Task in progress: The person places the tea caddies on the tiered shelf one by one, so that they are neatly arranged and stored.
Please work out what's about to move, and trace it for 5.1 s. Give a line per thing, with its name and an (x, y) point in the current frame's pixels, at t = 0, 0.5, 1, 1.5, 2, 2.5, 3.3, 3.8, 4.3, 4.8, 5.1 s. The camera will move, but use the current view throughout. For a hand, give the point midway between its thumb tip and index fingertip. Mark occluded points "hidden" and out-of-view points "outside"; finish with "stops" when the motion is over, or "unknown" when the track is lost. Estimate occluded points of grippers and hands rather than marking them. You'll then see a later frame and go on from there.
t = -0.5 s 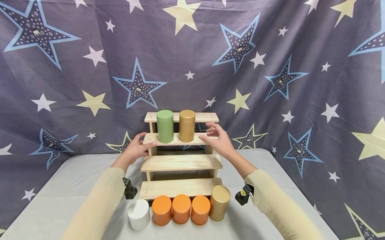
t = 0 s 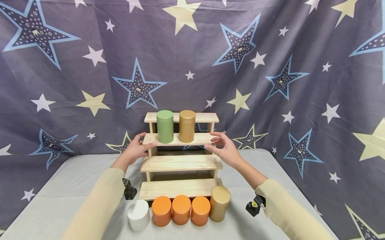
right hand: (204, 139) (206, 149) (209, 160) (213, 174) (218, 186) (219, 193) (218, 196) (216, 196) stops

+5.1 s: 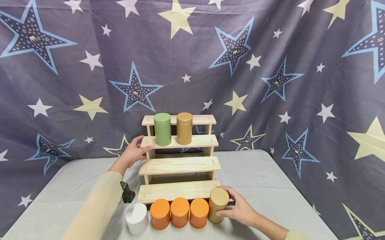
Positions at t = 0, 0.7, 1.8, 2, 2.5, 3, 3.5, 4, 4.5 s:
tall gold tea caddy: (218, 205) (227, 202) (234, 188) (234, 184) (237, 175) (238, 166) (238, 155) (233, 145) (228, 138)
right hand: (213, 198) (221, 193) (229, 178) (230, 174) (234, 165) (234, 157) (235, 145) (231, 136) (225, 129)

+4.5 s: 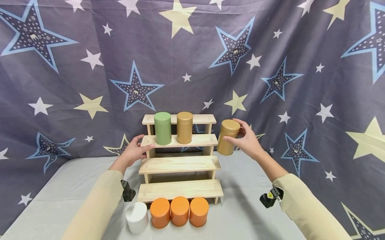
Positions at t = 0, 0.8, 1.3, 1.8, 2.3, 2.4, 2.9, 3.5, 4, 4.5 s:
tall gold tea caddy: (228, 137) (219, 132) (216, 128) (211, 127) (209, 126) (209, 126) (206, 126) stops
right hand: (225, 128) (216, 122) (212, 119) (208, 117) (206, 117) (206, 116) (202, 117) stops

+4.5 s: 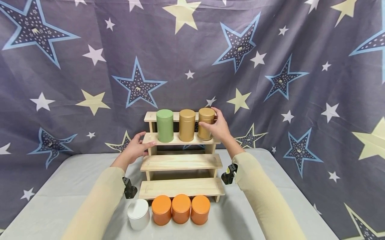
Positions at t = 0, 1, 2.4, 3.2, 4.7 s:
right hand: (202, 115) (202, 116) (202, 116) (207, 118) (216, 139)

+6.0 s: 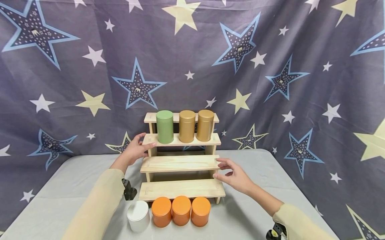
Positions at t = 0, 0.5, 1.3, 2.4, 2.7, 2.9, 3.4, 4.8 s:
short orange tea caddy: (201, 211) (201, 211) (201, 211) (200, 211) (201, 211) (204, 211) (210, 207) (216, 168)
right hand: (210, 167) (206, 182) (203, 203) (194, 205) (195, 206) (197, 204) (203, 200) (211, 164)

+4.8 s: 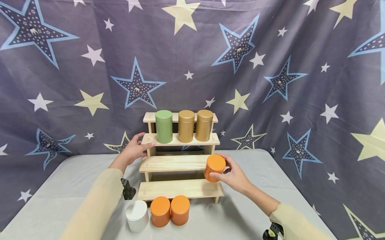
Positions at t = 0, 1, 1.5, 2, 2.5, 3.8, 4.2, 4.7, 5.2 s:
short orange tea caddy: (215, 168) (210, 156) stops
right hand: (210, 163) (206, 152) (204, 150) (205, 150) (208, 152) (205, 177) (196, 187) (186, 197) (181, 202)

